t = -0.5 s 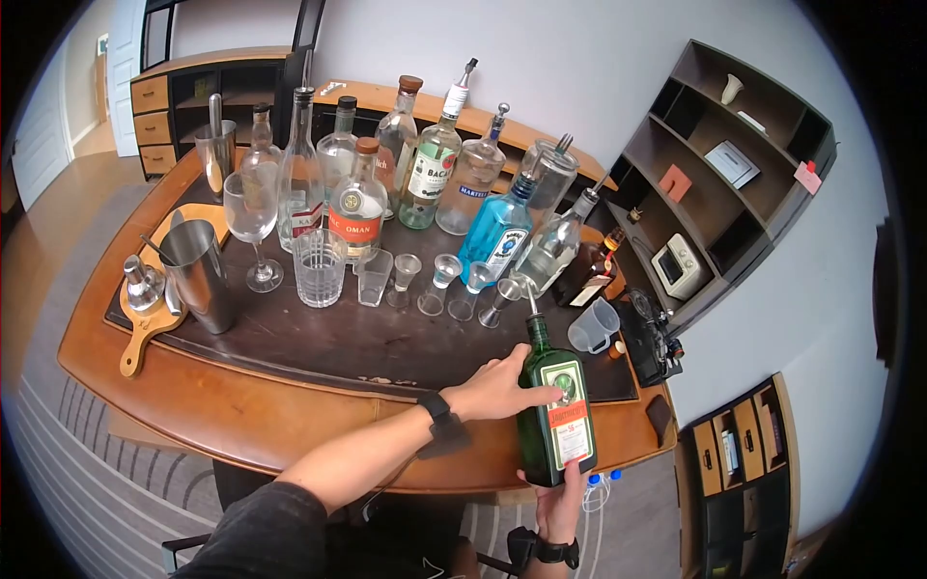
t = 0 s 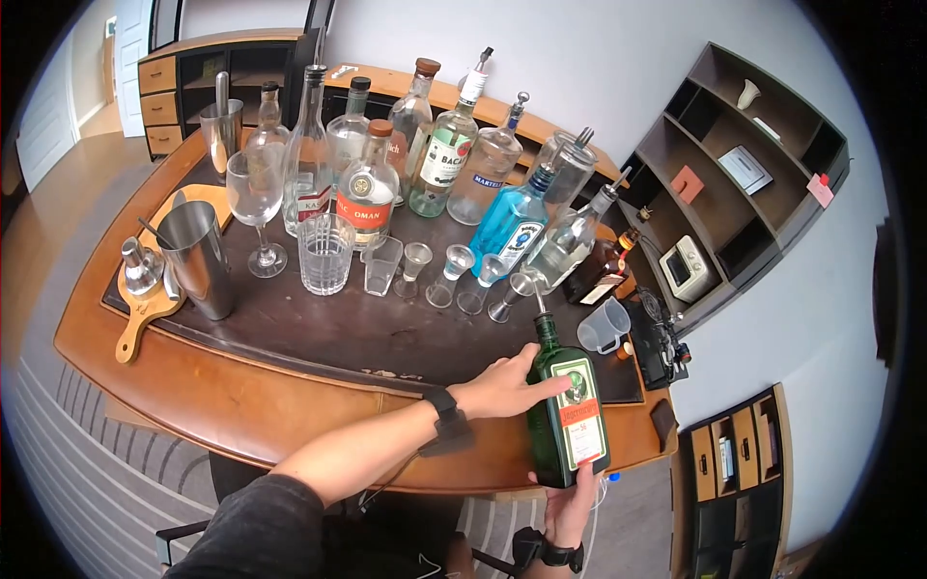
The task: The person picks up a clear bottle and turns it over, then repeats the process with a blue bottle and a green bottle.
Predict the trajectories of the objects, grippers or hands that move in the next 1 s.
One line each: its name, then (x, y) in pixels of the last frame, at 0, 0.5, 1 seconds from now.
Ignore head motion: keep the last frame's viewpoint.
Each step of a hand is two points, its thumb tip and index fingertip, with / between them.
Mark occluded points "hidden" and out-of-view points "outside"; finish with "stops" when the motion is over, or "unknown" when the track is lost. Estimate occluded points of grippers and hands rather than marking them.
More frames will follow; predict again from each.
left hand: (564, 384)/(542, 357) (556, 369)/(542, 353) (556, 362)/(546, 353)
right hand: (587, 463)/(592, 440) (595, 459)/(596, 437) (606, 457)/(605, 435)

